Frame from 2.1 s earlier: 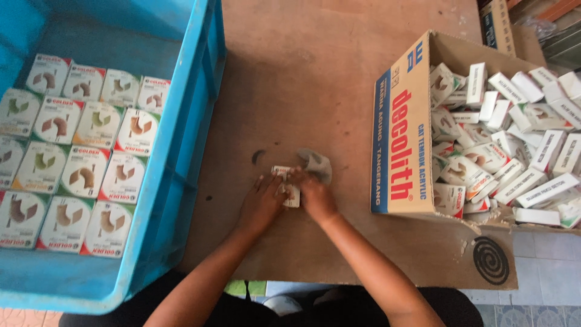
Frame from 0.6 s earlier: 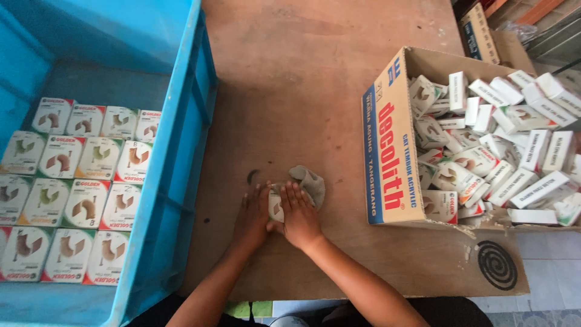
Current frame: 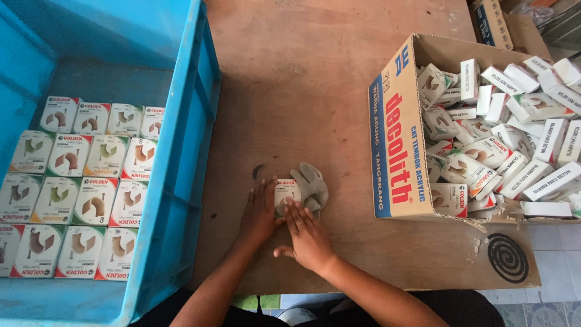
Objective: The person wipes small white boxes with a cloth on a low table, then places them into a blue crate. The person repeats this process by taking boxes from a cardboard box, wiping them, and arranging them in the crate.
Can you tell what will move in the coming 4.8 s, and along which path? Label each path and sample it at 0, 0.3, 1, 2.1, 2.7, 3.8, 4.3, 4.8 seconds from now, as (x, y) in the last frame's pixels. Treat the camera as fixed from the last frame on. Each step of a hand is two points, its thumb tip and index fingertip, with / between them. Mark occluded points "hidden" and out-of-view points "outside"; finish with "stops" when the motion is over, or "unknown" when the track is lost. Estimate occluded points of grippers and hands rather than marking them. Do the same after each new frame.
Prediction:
left hand: (284, 219)/(277, 181) (282, 218)/(275, 180) (277, 216)/(274, 178) (274, 219)/(267, 173) (281, 222)/(274, 176) stops
right hand: (271, 257)/(285, 210) (267, 236)/(277, 198) (263, 244)/(275, 204) (263, 218)/(274, 184) (291, 243)/(286, 213) (271, 211)/(277, 183) (277, 219)/(282, 188) (280, 202)/(290, 175)

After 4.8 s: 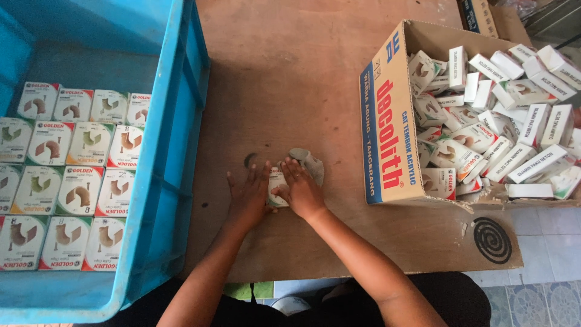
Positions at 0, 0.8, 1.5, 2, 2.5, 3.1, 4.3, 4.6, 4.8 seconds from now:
left hand: (275, 209)/(267, 162) (277, 209)/(272, 168) (277, 210)/(273, 174) (275, 210)/(272, 168) (271, 208)/(263, 162) stops
right hand: (272, 190)/(282, 164) (275, 231)/(280, 195) (277, 200)/(285, 174) (268, 200)/(278, 173) (260, 206)/(268, 175) (272, 219)/(271, 186) (262, 216)/(267, 184) (264, 205)/(270, 176) (268, 196)/(274, 170)

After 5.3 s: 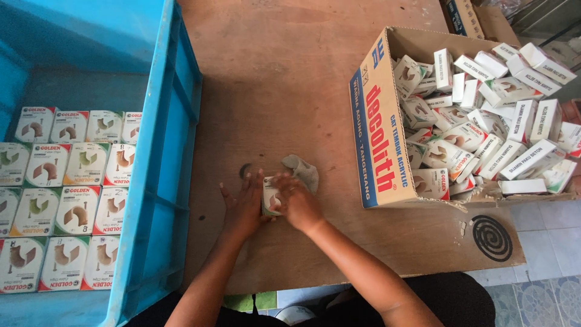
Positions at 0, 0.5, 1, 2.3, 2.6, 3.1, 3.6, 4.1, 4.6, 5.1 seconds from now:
small white cable clip box: (274, 195) (277, 196) (276, 200) (274, 200) (274, 211) (275, 209) (274, 206) stops
grey cloth glove: (301, 175) (301, 182) (303, 174) (301, 180) (301, 180) (301, 180) (298, 175) (296, 177) (296, 187) (297, 187)
left hand: (272, 218)/(260, 171) (272, 218)/(263, 171) (273, 221)/(268, 182) (273, 218)/(273, 204) (274, 238)/(277, 219) (276, 231)/(273, 203) (278, 226)/(273, 199) (280, 226)/(274, 198) (278, 227)/(267, 191) (278, 225)/(266, 189)
right hand: (271, 204)/(274, 180) (283, 237)/(279, 207) (276, 225)/(269, 180) (289, 208)/(281, 201) (290, 231)/(284, 223) (286, 220)/(281, 210) (287, 188)/(282, 180) (281, 192)/(277, 189) (287, 234)/(277, 218) (276, 243)/(277, 216)

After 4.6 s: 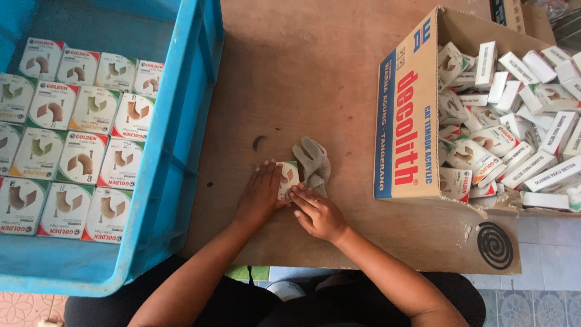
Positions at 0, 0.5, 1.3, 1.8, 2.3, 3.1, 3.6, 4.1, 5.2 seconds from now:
left hand: (287, 204)/(280, 166) (287, 202)/(280, 164) (279, 204)/(274, 152) (274, 204)/(272, 151) (271, 198)/(274, 150) (273, 206)/(273, 150) (276, 204)/(276, 153) (274, 204)/(276, 153) (277, 208)/(276, 162)
right hand: (296, 212)/(289, 194) (283, 219)/(288, 192) (274, 221)/(281, 194) (265, 219)/(273, 190) (265, 204)/(271, 178) (269, 220)/(272, 190) (288, 219)/(283, 197) (287, 220)/(280, 200) (279, 215)/(286, 187)

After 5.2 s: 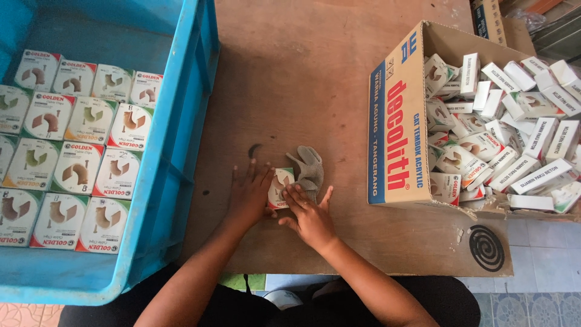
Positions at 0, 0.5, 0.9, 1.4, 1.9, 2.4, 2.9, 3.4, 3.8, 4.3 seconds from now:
left hand: (274, 215)/(272, 170) (274, 214)/(272, 170) (273, 213)/(272, 169) (274, 215)/(271, 170) (274, 214)/(272, 170) (273, 211)/(272, 170) (269, 212)/(270, 164) stops
right hand: (276, 222)/(282, 194) (270, 199)/(281, 175) (273, 234)/(284, 203) (268, 192)/(279, 169) (274, 235)/(283, 206) (266, 210)/(277, 182) (259, 226)/(269, 195) (257, 209)/(266, 184) (259, 198)/(265, 178) (269, 228)/(270, 206)

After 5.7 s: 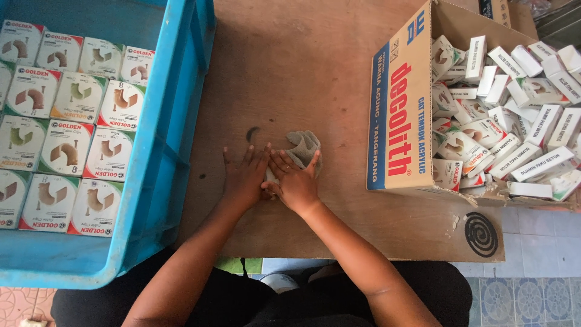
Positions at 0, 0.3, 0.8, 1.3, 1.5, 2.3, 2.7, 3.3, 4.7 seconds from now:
right hand: (261, 183)/(267, 161) (265, 210)/(269, 185) (294, 212)/(286, 194) (283, 214)/(276, 195) (283, 213)/(275, 194) (264, 198)/(268, 171) (261, 183)/(267, 162) (268, 195)/(274, 170) (270, 206)/(274, 180)

